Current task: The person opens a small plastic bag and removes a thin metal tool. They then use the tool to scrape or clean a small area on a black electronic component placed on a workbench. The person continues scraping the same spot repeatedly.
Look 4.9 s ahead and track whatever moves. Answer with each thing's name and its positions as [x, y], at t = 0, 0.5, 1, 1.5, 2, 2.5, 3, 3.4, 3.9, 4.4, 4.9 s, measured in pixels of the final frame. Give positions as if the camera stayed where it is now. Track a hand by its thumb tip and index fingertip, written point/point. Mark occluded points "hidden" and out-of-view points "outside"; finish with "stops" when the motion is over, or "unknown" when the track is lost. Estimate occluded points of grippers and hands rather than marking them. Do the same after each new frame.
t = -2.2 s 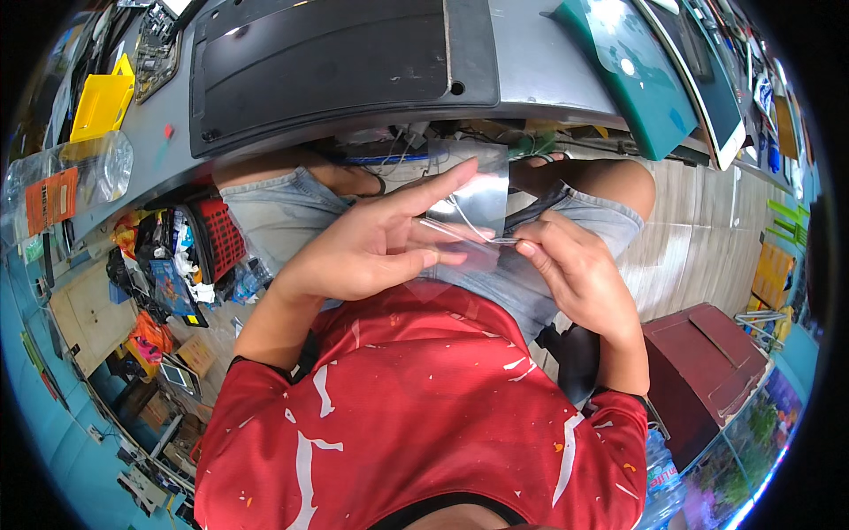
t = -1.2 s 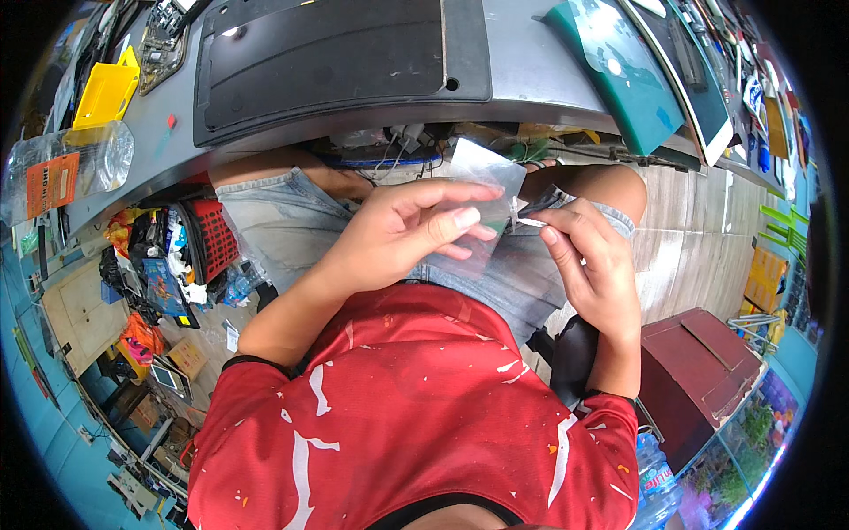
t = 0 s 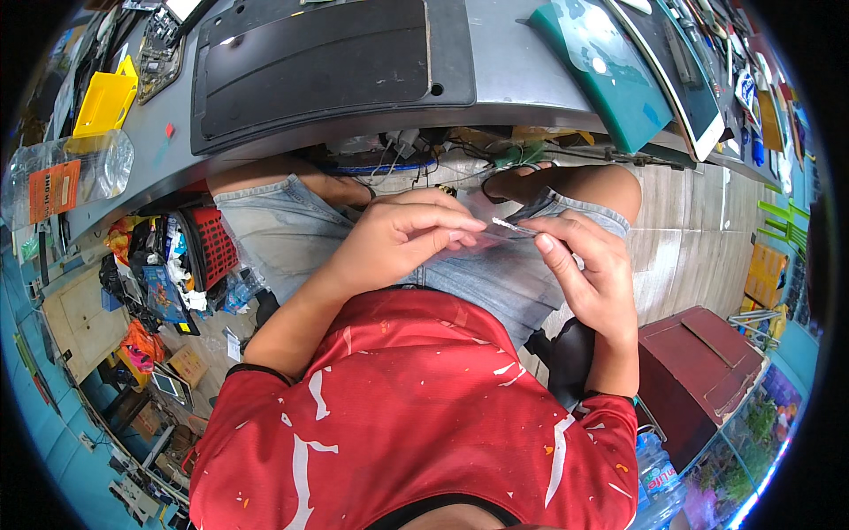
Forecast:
small clear plastic bag: [475, 219] [476, 206] [475, 202] [465, 210] [476, 249] [510, 248] [513, 246] [483, 243] [484, 285] [484, 237] [438, 242]
thin metal scraping tool: [524, 231] [510, 232] [520, 228] [561, 216] [551, 218] [567, 218] [563, 214] [546, 220] [541, 230] [554, 210] [513, 271]
left hand: [455, 234]/[477, 224] [449, 218]/[476, 208] [467, 221]/[478, 220] [404, 178]/[419, 191] [420, 184]/[445, 191] [397, 211]/[422, 211] [180, 225]/[182, 226] [148, 275]/[152, 287] [435, 304]/[453, 234] [459, 278]/[460, 218] [428, 214]/[431, 211]
right hand: [536, 241]/[526, 223] [521, 243]/[517, 232] [518, 237]/[517, 222] [566, 225]/[561, 212] [515, 227]/[523, 214] [543, 228]/[549, 226] [540, 221]/[543, 222] [517, 234]/[524, 225] [516, 247]/[510, 246] [532, 224]/[528, 224] [483, 313]/[481, 254]

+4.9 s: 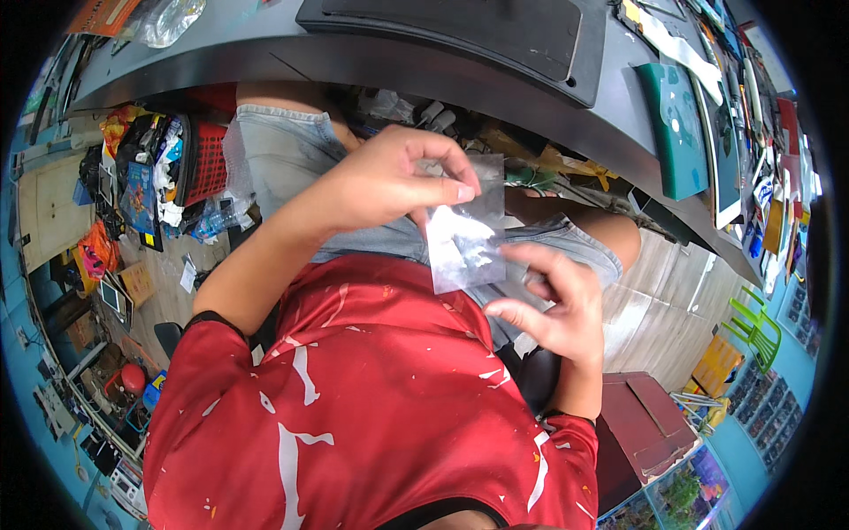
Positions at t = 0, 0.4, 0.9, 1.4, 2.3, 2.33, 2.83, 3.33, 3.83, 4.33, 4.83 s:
small clear plastic bag: [466, 223] [478, 209] [479, 240] [474, 203] [472, 220] [472, 220] [472, 215] [473, 219] [470, 224] [474, 211] [489, 223]
thin metal scraping tool: [528, 272] [510, 300] [531, 260] [495, 274] [497, 264] [497, 264] [503, 257] [501, 249] [497, 244] [499, 244] [512, 243]
left hand: [469, 192]/[467, 192] [493, 187]/[496, 144] [478, 263]/[509, 161] [479, 177]/[478, 165] [479, 176]/[483, 170] [479, 175]/[483, 169] [478, 166]/[482, 162] [480, 172]/[483, 167] [482, 177]/[486, 173] [475, 178]/[469, 103] [482, 231]/[514, 168]
right hand: [486, 304]/[504, 246] [499, 285]/[495, 267] [507, 257]/[514, 243] [495, 281]/[493, 260] [500, 267]/[512, 262] [500, 266]/[512, 261] [496, 266]/[507, 252] [500, 256]/[514, 247] [500, 252]/[510, 239] [499, 255]/[505, 242] [512, 247]/[519, 245]

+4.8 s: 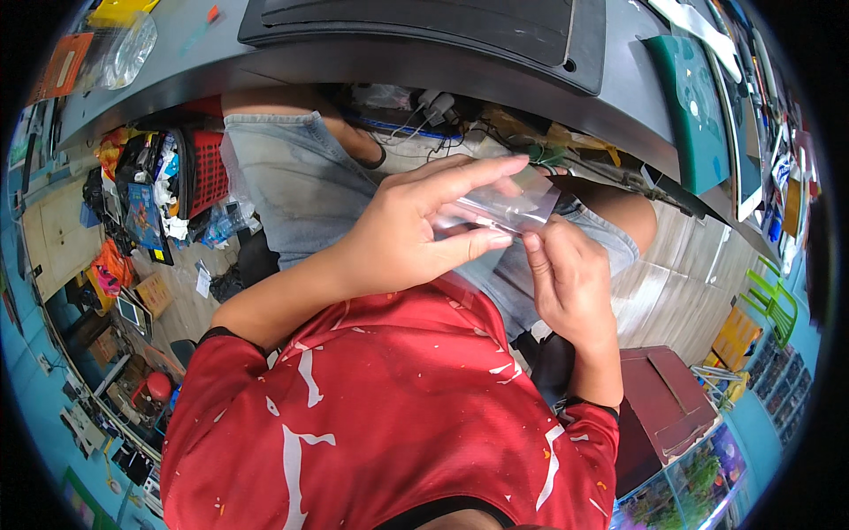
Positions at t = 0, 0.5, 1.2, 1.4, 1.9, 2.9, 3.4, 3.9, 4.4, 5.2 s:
small clear plastic bag: [494, 219] [484, 217] [492, 214] [490, 213] [490, 209] [507, 208] [485, 204] [489, 207] [492, 202] [440, 172]
thin metal scraping tool: [520, 236] [533, 240] [535, 238] [532, 230] [531, 222] [540, 221] [529, 223] [525, 217] [535, 218] [583, 250]
left hand: [487, 227]/[516, 157] [478, 244]/[494, 131] [483, 244]/[494, 122] [480, 238]/[492, 115] [479, 234]/[509, 136] [479, 224]/[515, 174] [472, 213]/[500, 152] [475, 222]/[504, 149] [483, 215]/[504, 146] [432, 146]/[449, 131]
right hand: [520, 240]/[528, 237] [518, 249]/[530, 232] [516, 244]/[534, 232] [520, 240]/[536, 227] [528, 232]/[541, 219] [542, 227]/[551, 223] [526, 239]/[543, 230] [525, 235]/[535, 212] [526, 230]/[539, 214] [567, 251]/[573, 243]

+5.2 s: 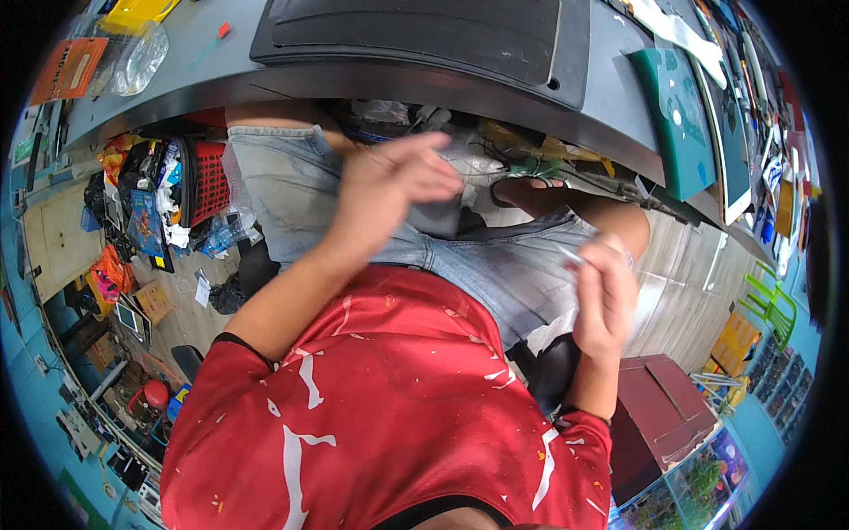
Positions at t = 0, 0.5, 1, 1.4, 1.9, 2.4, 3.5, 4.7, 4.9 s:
small clear plastic bag: [438, 185] [435, 196] [322, 235] [48, 123] hidden hidden hidden hidden hidden
thin metal scraping tool: [576, 258] [574, 245] [569, 229] [575, 229] [630, 247] [645, 157] [570, 141] [557, 142] [555, 144]
left hand: [430, 160]/[446, 145] [419, 176]/[439, 163] [298, 234]/[318, 207] unknown
right hand: [560, 260]/[566, 252] [562, 252]/[567, 236] [574, 240]/[568, 227] [582, 252]/[576, 220] [618, 265]/[626, 225] [639, 184]/[642, 130] [597, 192]/[568, 98] [576, 221]/[561, 109] [570, 223]/[561, 110]

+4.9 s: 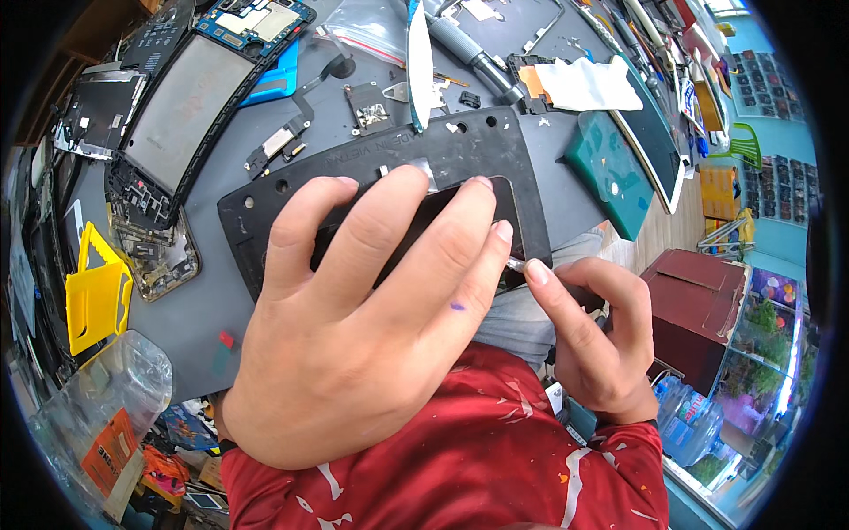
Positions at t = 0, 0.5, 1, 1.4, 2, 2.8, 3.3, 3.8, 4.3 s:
thin metal scraping tool: [527, 269] [534, 281] [544, 297] [544, 302] [522, 305] [513, 312] [513, 318] [513, 323] [519, 312]
right hand: [557, 306]/[530, 264] [537, 327]/[530, 278] [532, 333]/[531, 290] [534, 318]/[558, 275] [540, 302]/[492, 331] [501, 334]/[487, 321] [496, 343]/[487, 327] [490, 349]/[493, 333] [519, 338]/[511, 332]

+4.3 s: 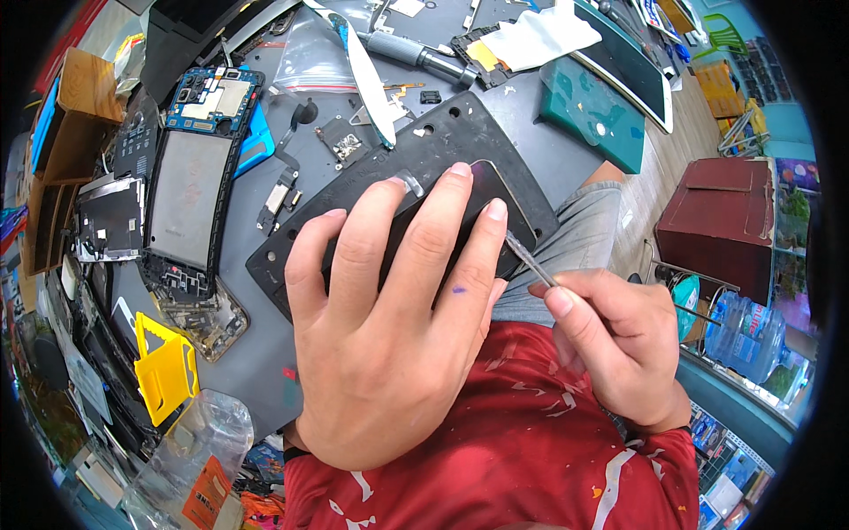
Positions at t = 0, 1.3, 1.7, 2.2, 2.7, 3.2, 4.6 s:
thin metal scraping tool: [544, 276] [568, 239] [570, 232] [572, 229] [573, 228] [575, 228] [625, 240]
right hand: [549, 301]/[542, 296] [588, 241]/[597, 243] [591, 232]/[603, 242] [595, 227]/[605, 237] [595, 225]/[606, 238] [598, 225]/[608, 237] [611, 262]/[620, 224]

